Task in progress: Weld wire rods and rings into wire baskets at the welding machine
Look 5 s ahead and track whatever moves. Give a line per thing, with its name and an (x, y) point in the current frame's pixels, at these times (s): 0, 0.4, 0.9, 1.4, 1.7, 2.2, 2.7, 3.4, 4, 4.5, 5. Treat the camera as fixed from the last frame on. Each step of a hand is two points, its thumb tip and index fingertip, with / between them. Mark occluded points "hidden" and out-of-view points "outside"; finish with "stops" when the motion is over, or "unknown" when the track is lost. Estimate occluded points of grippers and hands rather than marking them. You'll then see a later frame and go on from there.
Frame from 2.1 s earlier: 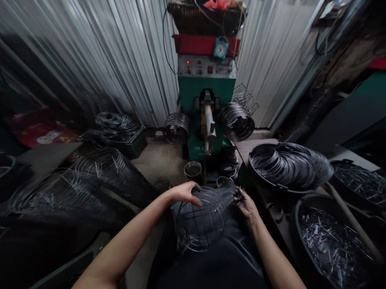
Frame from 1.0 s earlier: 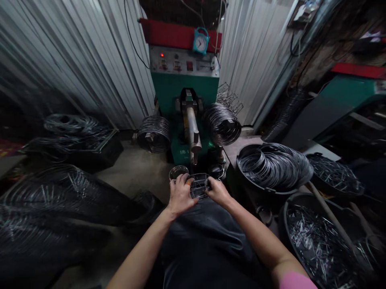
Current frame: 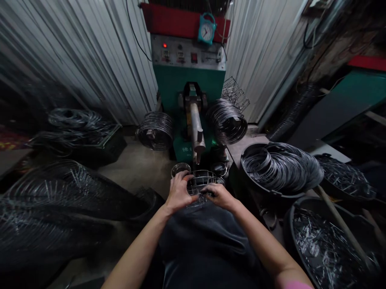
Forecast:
round wire basket: (201, 187) (199, 181) (199, 180) (196, 177) (195, 176) (196, 173) (198, 170) (195, 170) (194, 169) (194, 184) (203, 188)
bunch of short metal rods: (207, 193) (205, 187) (205, 185) (203, 175) (203, 171) (211, 168) (218, 168) (230, 201) (234, 198) (231, 212) (213, 188)
left hand: (196, 194)/(194, 177) (194, 189)/(192, 172) (194, 186)/(191, 170) (193, 176)/(192, 161) (193, 173)/(192, 169) (193, 170)/(191, 164) (194, 166)/(191, 160) (194, 167)/(190, 159) (187, 176)/(177, 162) (189, 192)/(178, 171) (201, 198)/(196, 174)
right hand: (204, 195)/(200, 193) (203, 190)/(198, 188) (204, 187)/(197, 186) (201, 178)/(197, 177) (200, 174)/(197, 172) (206, 167)/(204, 167) (216, 168)/(213, 165) (230, 195)/(231, 193) (235, 192)/(236, 192) (228, 209)/(226, 208) (210, 193)/(208, 187)

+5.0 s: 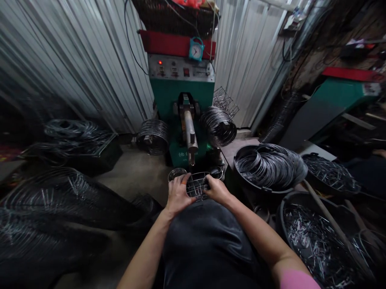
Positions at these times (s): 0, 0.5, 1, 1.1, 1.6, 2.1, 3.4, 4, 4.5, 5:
round wire basket: (198, 186) (195, 187) (193, 182) (193, 182) (191, 178) (191, 174) hidden (193, 184) stops
bunch of short metal rods: (207, 185) (202, 189) (198, 185) (199, 184) (198, 177) (197, 170) (224, 195) (203, 184) (202, 188) (200, 189)
left hand: (196, 196)/(191, 174) (193, 195)/(190, 179) (188, 189)/(187, 176) (188, 188)/(186, 175) (188, 181)/(187, 169) (189, 175)/(187, 164) unknown
right hand: (205, 190)/(202, 185) (200, 195)/(195, 190) (197, 189)/(192, 187) (197, 188)/(191, 185) (199, 180)/(191, 178) (199, 174)/(192, 172) (219, 195)/(219, 194) (202, 191)/(200, 186) (200, 190)/(198, 188) (198, 193)/(193, 189)

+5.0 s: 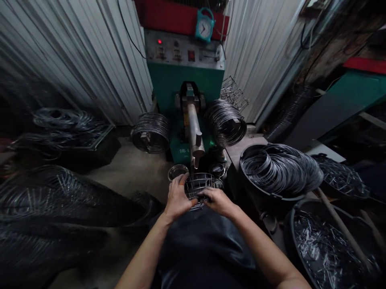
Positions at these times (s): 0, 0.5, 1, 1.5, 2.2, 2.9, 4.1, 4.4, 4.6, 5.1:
round wire basket: (199, 190) (198, 187) (195, 188) (193, 184) (192, 179) (190, 172) (192, 192) (196, 191) (200, 191) (200, 200)
bunch of short metal rods: (204, 197) (202, 194) (202, 190) (202, 183) (201, 175) (203, 169) (229, 211) (222, 203) (212, 192) (209, 201)
left hand: (194, 197)/(188, 174) (194, 196)/(188, 169) (185, 187)/(189, 170) (185, 181)/(187, 166) (186, 174)/(186, 160) (185, 168)/(184, 154) (190, 203)/(179, 180) (193, 201)/(186, 177) (197, 202)/(191, 178) (197, 205)/(192, 181)
right hand: (203, 201)/(196, 196) (203, 195)/(195, 193) (202, 193)/(196, 192) (198, 185)/(195, 185) (201, 178)/(195, 174) (201, 168)/(198, 167) (226, 208)/(223, 205) (222, 205)/(216, 202) (210, 197)/(207, 193) (205, 204)/(200, 203)

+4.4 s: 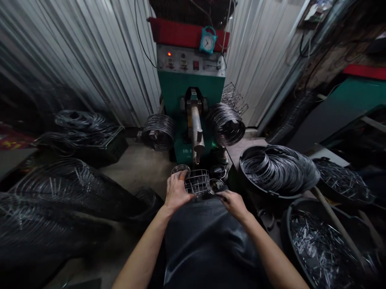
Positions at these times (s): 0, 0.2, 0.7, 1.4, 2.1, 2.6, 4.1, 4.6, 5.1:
round wire basket: (197, 183) (200, 184) (200, 191) (200, 186) (196, 176) (195, 174) (193, 168) (196, 185) (199, 190)
bunch of short metal rods: (220, 196) (211, 185) (208, 192) (205, 189) (201, 174) (200, 168) (231, 197) (209, 187) (206, 194)
left hand: (194, 192)/(188, 170) (197, 193)/(193, 171) (197, 196)/(193, 174) (196, 191)/(193, 170) (194, 178)/(191, 160) (195, 172)/(190, 155) (188, 174)/(176, 162) (191, 195)/(188, 171) (195, 198)/(195, 172)
right hand: (220, 198)/(215, 195) (209, 189)/(207, 186) (204, 195)/(199, 194) (203, 192)/(198, 191) (199, 177)/(196, 177) (199, 171)/(196, 168) (225, 195)/(225, 195) (207, 195)/(204, 188) (203, 197)/(198, 195)

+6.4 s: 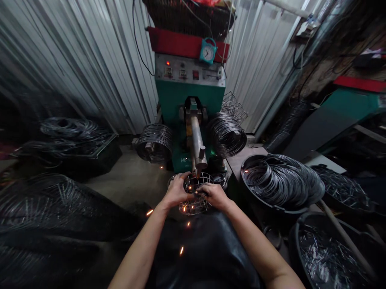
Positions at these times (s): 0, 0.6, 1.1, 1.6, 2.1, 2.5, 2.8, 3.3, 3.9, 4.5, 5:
round wire basket: (196, 193) (196, 186) (194, 184) (192, 184) (188, 184) (194, 201) (200, 204) (200, 201) (198, 195) (196, 188) (196, 184)
bunch of short metal rods: (202, 193) (212, 204) (219, 214) (223, 219) (230, 226) (209, 206) (205, 209) (205, 205) (203, 192) (207, 189) (224, 227)
left hand: (194, 195)/(191, 173) (195, 188)/(187, 167) (193, 183)/(184, 165) (187, 182)/(176, 165) (184, 191)/(172, 178) (188, 213)/(180, 188) (194, 215)/(190, 189) (195, 208)/(192, 183) (195, 194)/(192, 174) (195, 185)/(188, 168) (195, 181)/(188, 164)

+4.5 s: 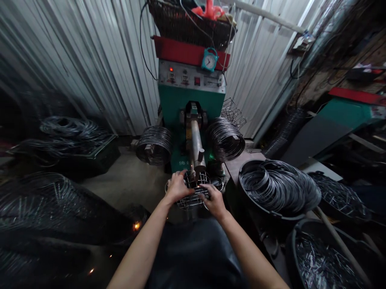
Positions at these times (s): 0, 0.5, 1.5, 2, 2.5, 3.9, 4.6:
round wire basket: (193, 191) (193, 187) (195, 197) (197, 192) (193, 191) (183, 211) (180, 212)
bunch of short metal rods: (204, 193) (220, 232) (221, 216) hidden hidden hidden hidden
right hand: (200, 194)/(198, 187) (214, 230)/(213, 231) (216, 215)/(214, 216) (195, 181)/(196, 180) (200, 172)/(202, 176) (193, 200)/(197, 206) (191, 209)/(197, 213)

